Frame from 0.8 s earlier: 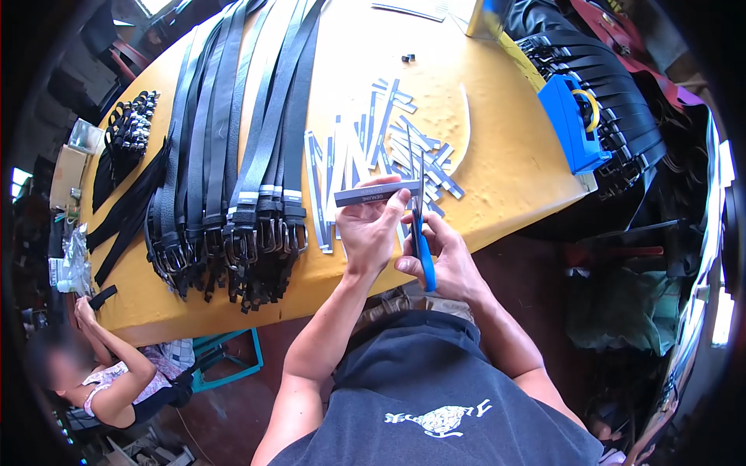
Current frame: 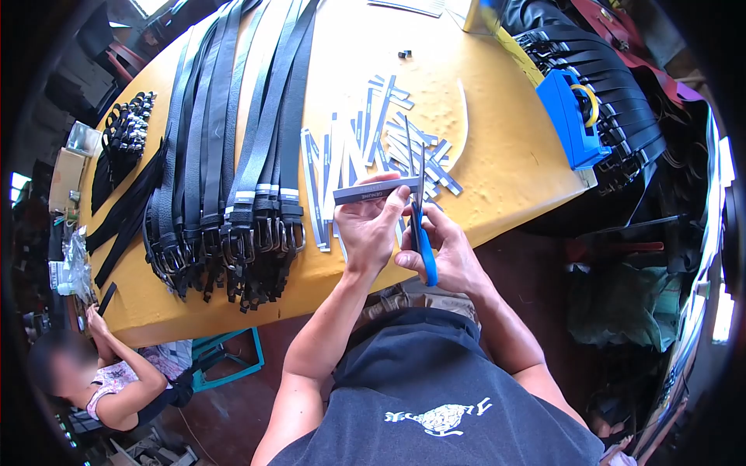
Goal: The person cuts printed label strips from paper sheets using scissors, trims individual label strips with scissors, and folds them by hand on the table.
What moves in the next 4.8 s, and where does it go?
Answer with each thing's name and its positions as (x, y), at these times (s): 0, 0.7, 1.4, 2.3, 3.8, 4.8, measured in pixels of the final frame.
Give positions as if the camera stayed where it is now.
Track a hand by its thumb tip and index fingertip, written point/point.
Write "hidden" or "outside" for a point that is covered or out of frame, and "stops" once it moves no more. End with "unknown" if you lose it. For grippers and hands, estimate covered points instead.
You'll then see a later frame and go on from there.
blue-handled scissors: (418, 217) (422, 215) (427, 212) (430, 209) (515, 154) (515, 154)
small stack of printed label strips: (375, 190) (379, 189) (382, 189) (388, 191) (426, 208) (408, 149)
left hand: (401, 189)/(394, 172) (405, 188)/(398, 172) (411, 189)/(403, 173) (414, 191)/(409, 177) (411, 242)/(410, 232) (407, 161)/(395, 118)
right hand: (392, 261)/(405, 214) (395, 261)/(407, 212) (410, 246)/(410, 215) (410, 240)/(413, 207) (456, 197)/(450, 177) (439, 151)/(434, 142)

